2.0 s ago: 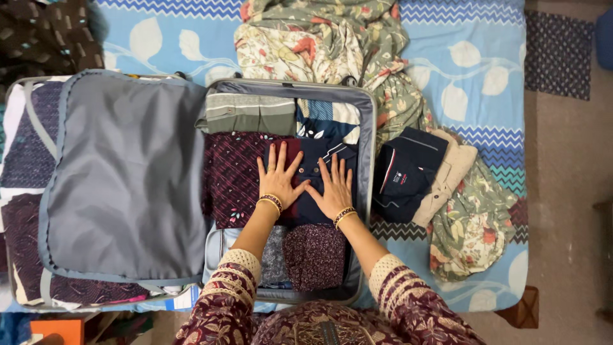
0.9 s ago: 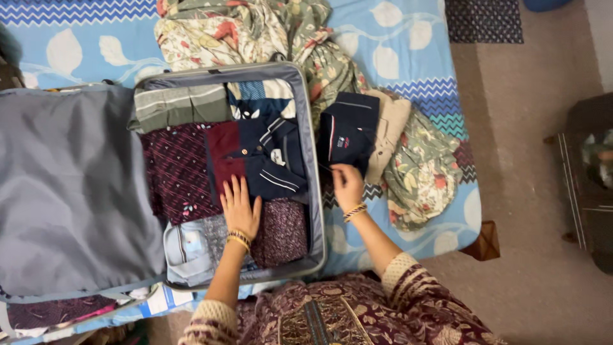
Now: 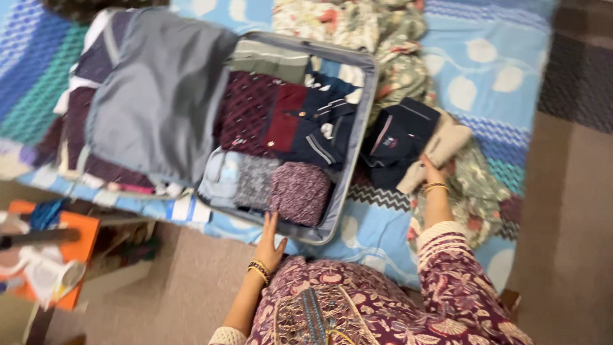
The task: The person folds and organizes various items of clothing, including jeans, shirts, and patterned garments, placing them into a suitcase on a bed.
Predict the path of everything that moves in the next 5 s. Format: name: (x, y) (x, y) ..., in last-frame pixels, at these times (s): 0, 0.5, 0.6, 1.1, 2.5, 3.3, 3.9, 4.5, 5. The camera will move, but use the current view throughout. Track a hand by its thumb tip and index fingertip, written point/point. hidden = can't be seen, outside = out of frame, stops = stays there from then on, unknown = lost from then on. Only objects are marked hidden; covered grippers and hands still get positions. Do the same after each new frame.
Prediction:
beige polo shirt: (440, 149) (444, 154) (450, 163) (470, 188) (364, 229) (332, 247) (302, 235) (239, 183) (230, 170)
left hand: (285, 239)/(273, 211) (289, 242)/(278, 214) (289, 241)/(279, 212) (302, 231)/(300, 210) (330, 240)/(340, 207) (342, 236)/(333, 199) (294, 241)/(286, 202) (216, 175)/(209, 172) (214, 164)/(210, 161)
right hand: (421, 153)/(447, 151) (432, 163)/(442, 166) (440, 172)/(455, 170) (477, 210)/(472, 193) (393, 224)/(373, 202) (374, 262)/(385, 207) (352, 237)/(345, 216) (269, 162)/(265, 148) (266, 152)/(259, 138)

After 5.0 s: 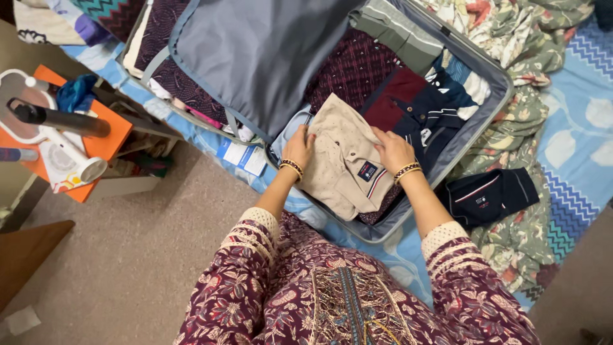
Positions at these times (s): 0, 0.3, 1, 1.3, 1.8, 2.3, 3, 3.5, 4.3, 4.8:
beige polo shirt: (345, 155) (347, 151) (364, 153) (364, 153) (364, 153) (364, 153) (364, 153) (364, 153) (364, 153) (354, 147)
left hand: (313, 134)/(307, 128) (352, 183)/(343, 143) (364, 195)/(353, 154) (346, 207)/(344, 162) (330, 184)/(337, 154) (314, 151)/(308, 132) (311, 174)/(314, 173) (306, 183)/(306, 175) (309, 166)/(303, 166) (314, 149)/(302, 136)
right hand: (375, 146)/(373, 127) (369, 152)/(378, 127) (361, 164)/(370, 139) (362, 166)/(371, 138) (360, 217)/(347, 191) (363, 202)/(345, 190) (367, 197)/(349, 184) (345, 202)/(331, 184) (333, 208)/(330, 183) (353, 180)/(365, 156)

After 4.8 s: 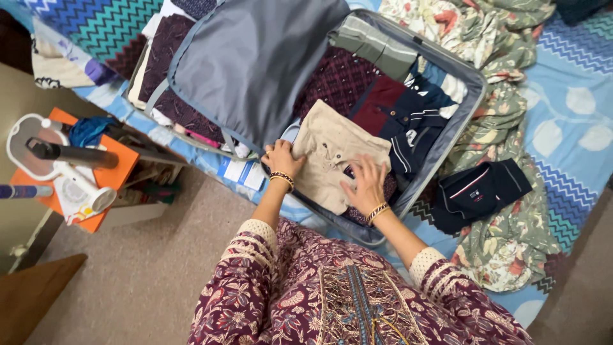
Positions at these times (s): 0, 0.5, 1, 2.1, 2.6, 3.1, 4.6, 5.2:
beige polo shirt: (337, 153) (346, 158) (354, 117) stops
navy polo shirt: (479, 194) (479, 194) (479, 194) (479, 194) (479, 194) (479, 194) (490, 201) (478, 231)
left hand: (304, 159)/(292, 148) (322, 147)/(324, 134) (351, 127)/(344, 88) (368, 125)/(363, 89) (363, 131)/(357, 101) (327, 203)/(319, 178) (342, 252)/(348, 244) (366, 223)/(365, 216)
right hand: (342, 184)/(350, 161) (368, 167)/(366, 142) (374, 135)/(376, 132) (374, 112)/(386, 93) (376, 127)/(388, 106) (440, 207)/(447, 203) (495, 206)/(479, 198) (484, 234)/(465, 226)

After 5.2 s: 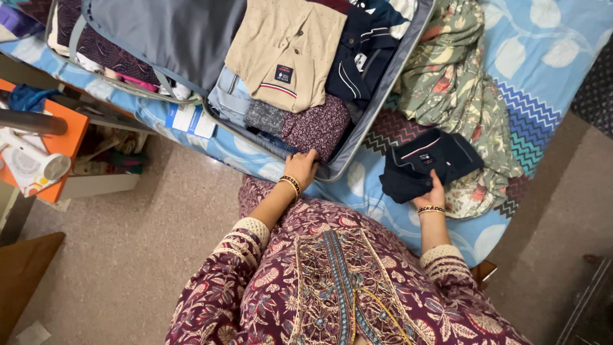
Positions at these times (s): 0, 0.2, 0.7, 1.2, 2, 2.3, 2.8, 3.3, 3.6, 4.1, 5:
navy polo shirt: (429, 164) (427, 167) (426, 166) (432, 148) (336, 124) (331, 124) (338, 129) (311, 129) (292, 129) (288, 133) (314, 118)
left hand: (316, 164)/(314, 157) (321, 164)/(317, 158) (331, 170)/(324, 164) (329, 163)/(331, 160) (315, 117)/(326, 106) (322, 126)/(319, 103) (322, 147)/(299, 103) (277, 132)/(268, 110) (253, 134)/(251, 112) (248, 135)/(248, 113) (272, 126)/(277, 107)
right hand: (434, 166)/(417, 161) (427, 167)/(412, 164) (434, 163)/(414, 159) (453, 157)/(432, 141) (365, 119)/(344, 114) (357, 108)/(344, 102) (341, 118)/(324, 118) (335, 121)/(311, 123) (338, 118)/(308, 120) (334, 134)/(326, 123) (352, 123)/(353, 99)

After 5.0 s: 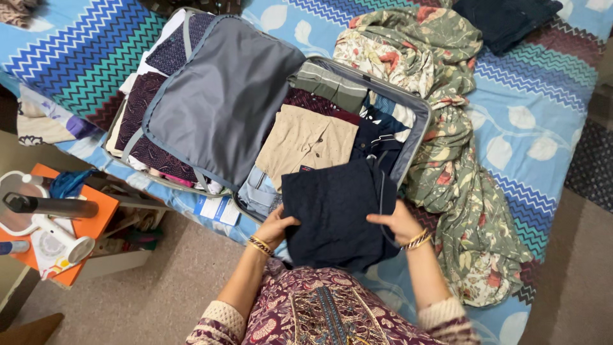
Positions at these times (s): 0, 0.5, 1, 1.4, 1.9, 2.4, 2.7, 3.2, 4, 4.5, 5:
navy polo shirt: (337, 215) (349, 156) (344, 153) (345, 154) (347, 148) (347, 148) (347, 148) (347, 148) (347, 148) (347, 148) hidden
grey suitcase divider flap: (222, 101) (222, 101) (222, 101) (222, 101) (222, 101) (222, 101) (222, 101) (226, 103) (300, 140) (313, 142) (313, 156)
left hand: (299, 220)/(302, 203) (322, 185)/(324, 183) (321, 185)/(319, 190) (305, 166)/(296, 162) (358, 147)/(359, 123) (353, 147)/(353, 126) (320, 144)/(319, 125) (178, 147)/(168, 153) (316, 219)/(330, 202) (312, 221)/(323, 201) (305, 250)/(319, 228)
right hand: (369, 217)/(369, 196) (365, 139)/(358, 124) (376, 120)/(383, 102) (361, 166)/(383, 155) (360, 158)/(374, 140) (355, 156)/(368, 141) (353, 156)/(366, 141) (349, 175)/(360, 158) (364, 176)/(362, 172) (357, 124)/(361, 127) (372, 150)/(374, 154)

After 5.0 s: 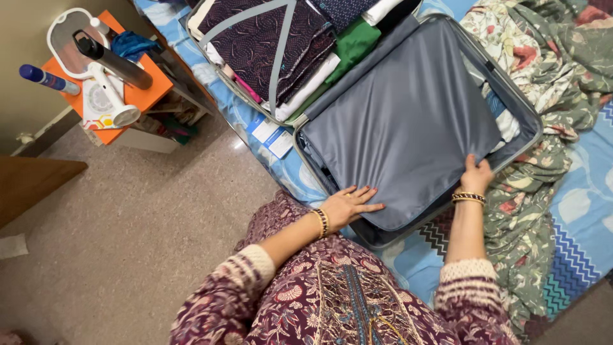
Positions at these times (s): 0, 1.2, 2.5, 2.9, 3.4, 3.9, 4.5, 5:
grey suitcase divider flap: (400, 127) (411, 127) (393, 119) (406, 123) (396, 125) (406, 124) (433, 73) (413, 35)
left hand: (356, 218)/(383, 205) (320, 160)/(310, 146) (350, 176)/(369, 164) (357, 195)/(382, 177) (356, 197)/(380, 178) (413, 196)/(410, 168) (497, 97)/(498, 86) outside/(425, 13)
right hand: (469, 150)/(468, 154) (468, 154)/(470, 164) (449, 160)/(455, 155) (464, 160)/(465, 154) (490, 127)/(487, 127) (499, 131)/(499, 124) (493, 91)/(483, 80) (407, 49)/(422, 18)

